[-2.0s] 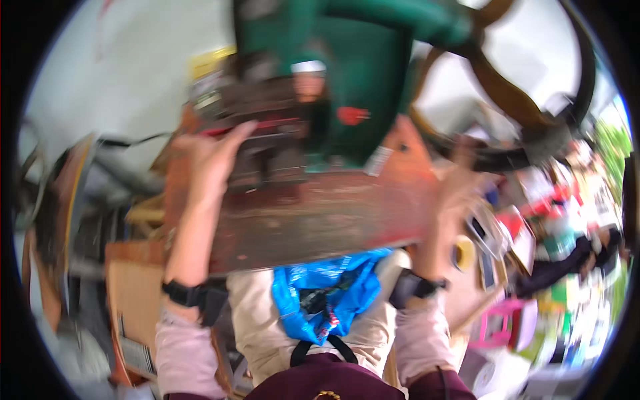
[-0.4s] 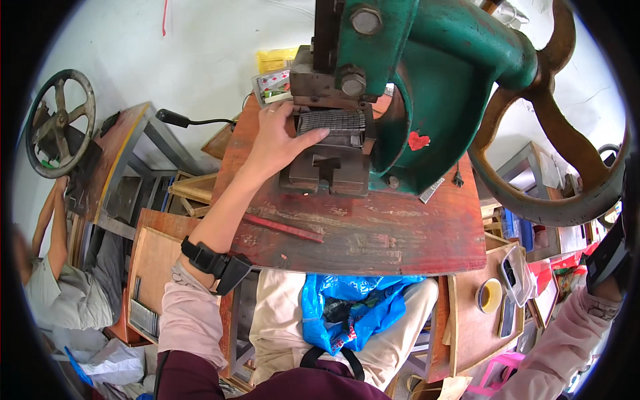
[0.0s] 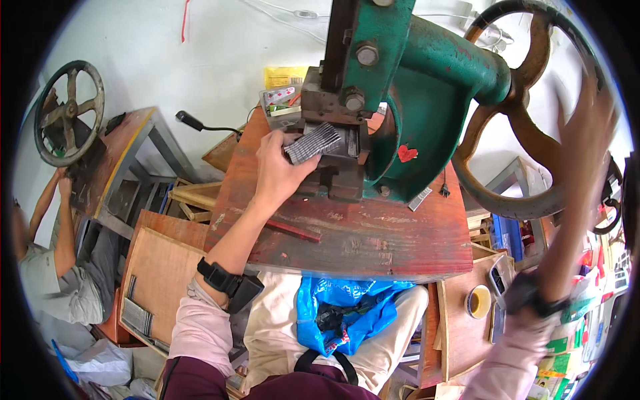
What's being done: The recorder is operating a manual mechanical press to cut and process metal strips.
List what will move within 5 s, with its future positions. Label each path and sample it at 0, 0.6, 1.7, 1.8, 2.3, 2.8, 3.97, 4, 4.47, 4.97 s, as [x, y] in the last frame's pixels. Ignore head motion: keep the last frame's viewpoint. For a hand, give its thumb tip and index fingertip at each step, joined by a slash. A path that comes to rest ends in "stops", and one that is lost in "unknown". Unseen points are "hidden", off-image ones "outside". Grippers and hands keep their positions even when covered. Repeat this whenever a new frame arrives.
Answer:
flat red bar: [285, 229] [285, 229] [285, 229] [285, 229] [285, 229] [285, 229] [285, 229] [285, 229] [285, 229] [310, 173]
bundle of metal strips: [312, 144] [327, 274] [136, 307] [138, 306] [136, 305] [136, 305] hidden hidden hidden hidden
bundle of metal strips: hidden hidden hidden hidden [156, 310] [165, 310] [349, 208] [342, 192] [339, 130] [339, 130]
left hand: [325, 158]/[306, 140] [326, 283]/[313, 267] [164, 312]/[147, 305] [160, 318]/[141, 310] [160, 318]/[147, 312] [170, 312]/[163, 309] [334, 227]/[331, 183] [331, 209]/[321, 162] [312, 137]/[289, 102] [292, 179]/[289, 164]

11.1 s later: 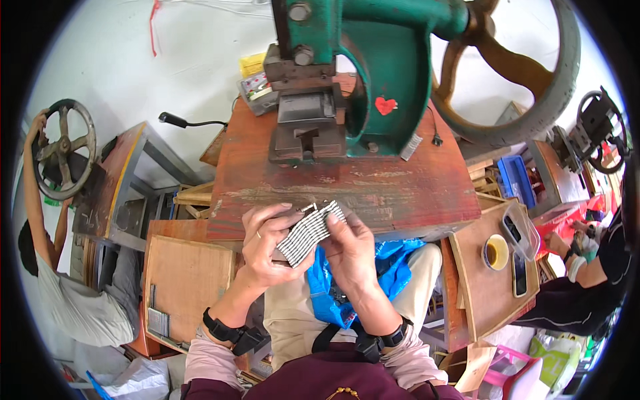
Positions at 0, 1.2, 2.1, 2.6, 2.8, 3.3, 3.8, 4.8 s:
bundle of metal strips: [310, 234] [374, 238] [376, 204] [377, 205] [377, 205] [379, 204] [381, 209] [381, 209]
left hand: [309, 244]/[296, 229] [374, 243]/[364, 228] [374, 218]/[376, 192] [374, 220]/[378, 193] [373, 220]/[376, 193] [374, 221]/[377, 190] [374, 228]/[380, 198] [371, 229]/[380, 199]
right hand: [333, 217]/[330, 205] [402, 214]/[395, 203] [390, 229]/[386, 209] [388, 224]/[390, 201] [380, 225]/[384, 200] [388, 220]/[394, 194] [394, 244]/[400, 219] [384, 233]/[389, 207]

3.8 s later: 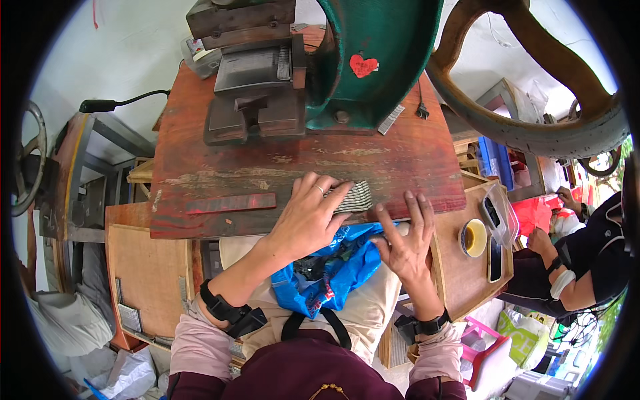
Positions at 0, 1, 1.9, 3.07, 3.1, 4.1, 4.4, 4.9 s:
bundle of metal strips: [352, 197] [351, 197] [346, 192] [309, 275] [309, 278] [133, 314] stops
left hand: [342, 217]/[351, 182] [339, 217]/[350, 184] [338, 209]/[345, 178] [304, 251]/[324, 259] [303, 256]/[322, 264] [149, 317]/[137, 314] [145, 318]/[138, 314] [156, 313]/[146, 311]
right hand: [366, 235]/[375, 208] [354, 223]/[362, 193] [354, 223]/[362, 187] [390, 167]/[396, 157] [391, 167]/[395, 157] [432, 149]/[436, 144] [433, 148]/[436, 143] [428, 157]/[435, 151]

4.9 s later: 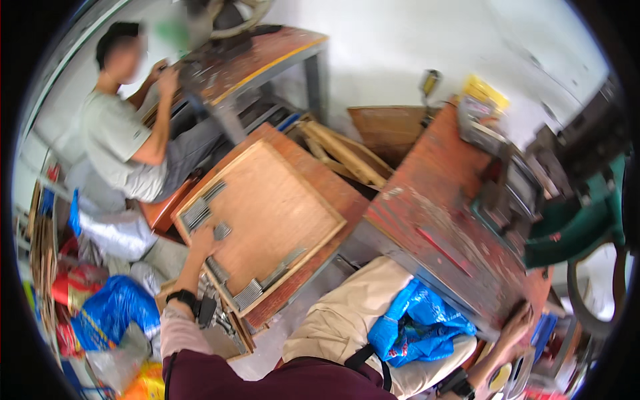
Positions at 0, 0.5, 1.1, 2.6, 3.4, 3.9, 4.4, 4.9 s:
flat red bar: [444, 251] [444, 251] [444, 251] [444, 251] [515, 188] stops
bundle of metal strips: [221, 231] [267, 222] [507, 301] [533, 184] [541, 188] stops
left hand: [222, 238]/[212, 227] [262, 224]/[265, 215] [476, 291]/[491, 276] [499, 168]/[500, 123] [498, 183]/[498, 161] [504, 181]/[494, 150] stops
right hand: [527, 304]/[529, 302] [521, 303]/[522, 301] [487, 300]/[512, 278] [522, 187]/[548, 181] [527, 202]/[541, 194] [506, 283]/[515, 273] [499, 284]/[505, 277] [499, 284]/[505, 277]

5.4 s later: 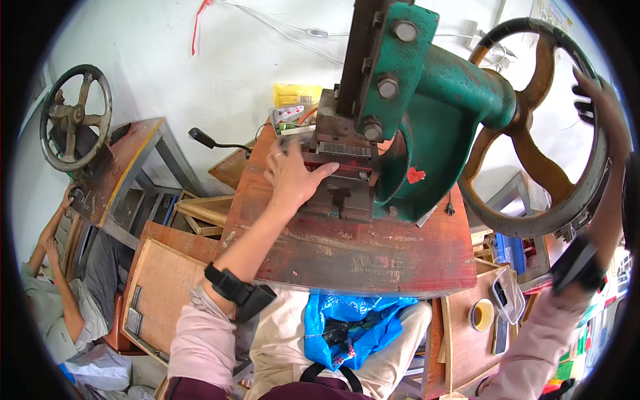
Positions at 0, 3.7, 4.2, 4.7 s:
flat red bar: [338, 163] [308, 255] stops
large spoked press handwheel: [535, 127] [546, 135] [530, 155] [530, 155]
bundle of metal strips: [344, 150] [335, 162] [354, 293] [385, 316]
left hand: [325, 164]/[293, 150] [333, 174]/[315, 157] [336, 296]/[332, 285] [366, 317]/[361, 310]
right hand: [568, 71]/[578, 79] [579, 95]/[594, 74] [341, 282]/[342, 273] [407, 283]/[392, 268]

